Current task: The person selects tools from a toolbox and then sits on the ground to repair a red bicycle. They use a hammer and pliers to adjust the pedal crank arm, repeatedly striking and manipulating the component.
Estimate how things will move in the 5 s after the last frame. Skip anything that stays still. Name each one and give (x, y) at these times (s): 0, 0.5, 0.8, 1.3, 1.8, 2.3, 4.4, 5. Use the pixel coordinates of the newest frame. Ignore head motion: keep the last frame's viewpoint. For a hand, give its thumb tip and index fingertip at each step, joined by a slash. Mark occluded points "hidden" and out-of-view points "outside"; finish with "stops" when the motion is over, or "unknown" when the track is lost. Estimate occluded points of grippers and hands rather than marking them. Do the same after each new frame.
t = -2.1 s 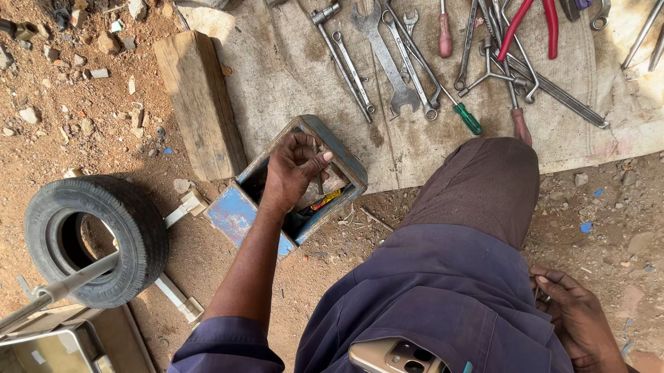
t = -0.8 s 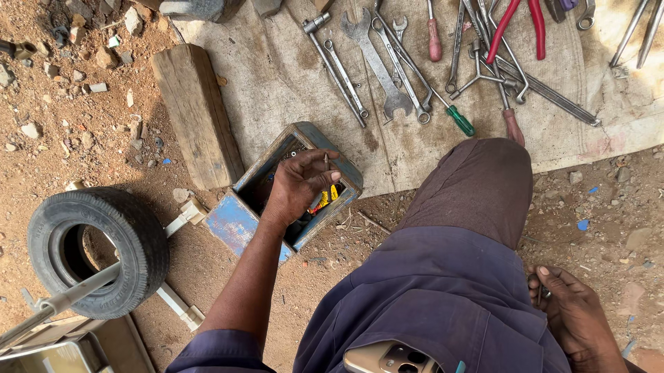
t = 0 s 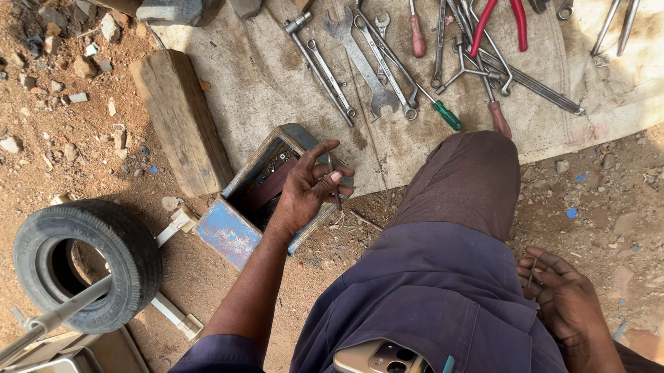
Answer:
red-handled pliers: (499, 19) (499, 19) (499, 19) (499, 19) (499, 19) (499, 19) outside outside
small metal punch: (334, 181) (332, 185) (347, 186) (437, 230) (302, 181) (427, 198) hidden outside
small metal nut: (544, 292) (549, 299) (541, 288) (526, 268) (510, 247) hidden hidden hidden
left hand: (337, 175)/(334, 144) (344, 183)/(333, 150) (361, 185)/(360, 170) (458, 252)/(460, 231) (311, 190)/(304, 173) (451, 205)/(455, 195) (487, 40)/(472, 48) outside
right hand: (539, 270)/(529, 252) (561, 263)/(562, 247) (558, 253)/(557, 247) (491, 249)/(491, 239) (509, 247)/(499, 231) (517, 237)/(492, 233) outside outside

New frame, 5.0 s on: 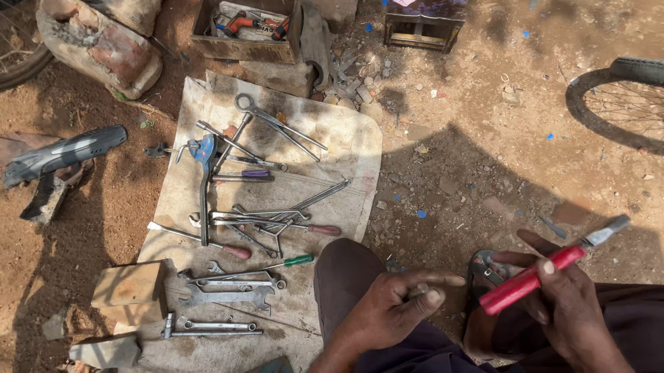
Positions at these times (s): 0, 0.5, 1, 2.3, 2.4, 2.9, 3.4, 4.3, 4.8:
red-handled pliers: (550, 267) outside hidden outside outside outside outside outside hidden
left hand: (434, 291)/(447, 283) (519, 265)/(512, 282) (552, 292)/(548, 304) outside outside outside outside outside unknown
right hand: (547, 262)/(528, 242) outside outside outside outside outside outside outside unknown

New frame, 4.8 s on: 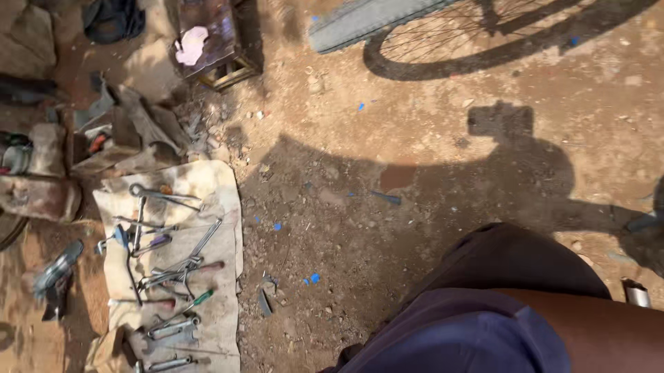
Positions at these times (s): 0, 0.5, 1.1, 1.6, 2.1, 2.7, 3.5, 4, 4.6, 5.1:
red bicycle: (399, 21) (399, 21) (399, 21) (399, 21) (399, 21) outside outside outside outside outside

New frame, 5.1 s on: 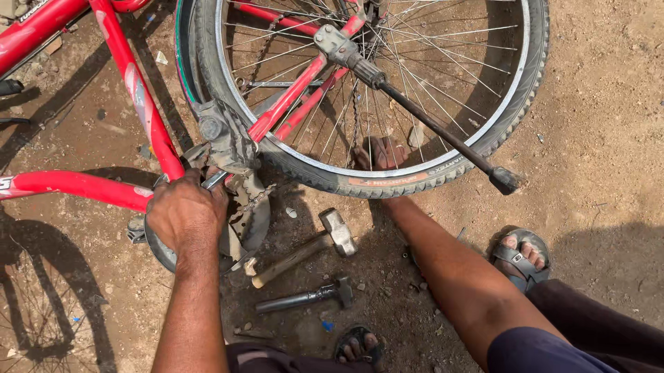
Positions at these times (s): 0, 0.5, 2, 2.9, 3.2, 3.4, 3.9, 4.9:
wooden-handled hammer: (307, 251) (307, 251) (307, 251) (375, 246) (367, 237) (351, 232) (341, 244) (341, 244)
red bicycle: (182, 189) (178, 188) (173, 212) stops
bicycle chain: (356, 140) (369, 136) (292, 286) (238, 275) (246, 255) (263, 244) (281, 241) (271, 238)
left hand: (220, 176)/(195, 176) (214, 187)/(193, 177) (315, 260)/(319, 235) (291, 243)/(300, 229) (300, 236)/(302, 226) (308, 237)/(311, 227) (308, 229)/(310, 219) (315, 225)/(312, 219)
right hand: (356, 158)/(370, 136) (391, 131)/(384, 129) (359, 201)/(334, 211) (361, 244)/(364, 237) (367, 254)/(376, 228) (357, 251)/(361, 223) (390, 226)/(395, 214) (392, 251)/(396, 240)

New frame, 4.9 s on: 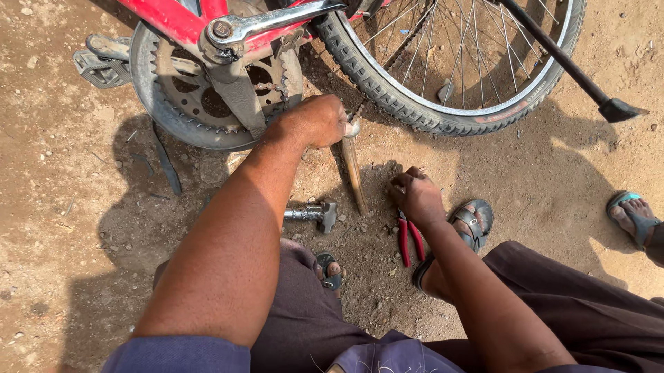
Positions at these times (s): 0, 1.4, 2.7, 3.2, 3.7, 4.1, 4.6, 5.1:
wooden-handled hammer: (353, 166) (353, 166) (353, 166) (353, 166) (353, 166) (361, 148) (359, 165) (349, 160)
steel-handled hammer: (308, 213) (296, 212) (452, 202) stops
left hand: (344, 134)/(336, 129) (342, 136)/(343, 131) (331, 133)/(340, 125) (324, 127)/(333, 123) (339, 133)/(343, 130) (325, 134)/(339, 130) (332, 125)/(330, 117) (333, 138)/(339, 134)
right hand: (391, 188)/(396, 180) (289, 220)/(299, 202) (413, 205)/(412, 211) (287, 238)/(285, 232) (415, 181)/(420, 188) (356, 152)/(375, 132) (342, 159)/(364, 140) (354, 161)/(366, 135)

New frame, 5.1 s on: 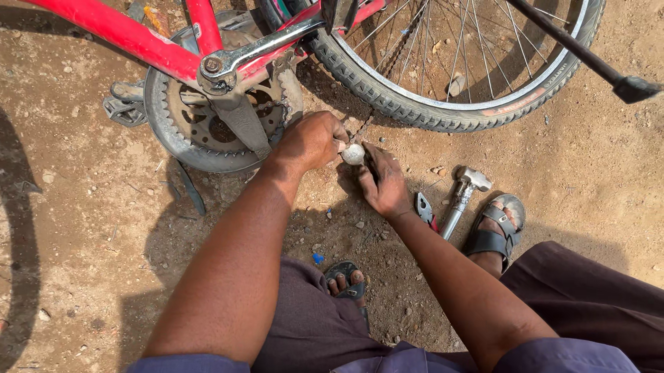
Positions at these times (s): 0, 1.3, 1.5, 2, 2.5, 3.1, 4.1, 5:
wooden-handled hammer: (359, 166) (360, 146) (362, 151) (362, 154) (369, 147) (363, 165) (359, 155) (364, 179)
left hand: (339, 146)/(346, 142) (344, 139)/(346, 136) (343, 141)/(346, 138) (345, 141)/(347, 137) (345, 143)/(346, 137) (340, 127)/(342, 121) (338, 150)/(345, 143) (340, 143)/(345, 133)
right hand: (365, 166)/(375, 139) (347, 145)/(367, 121) (346, 153)/(364, 126) (343, 152)/(362, 130) (358, 147)/(377, 132) (348, 164)/(372, 141) (358, 159)/(376, 136) (410, 137)/(412, 122)

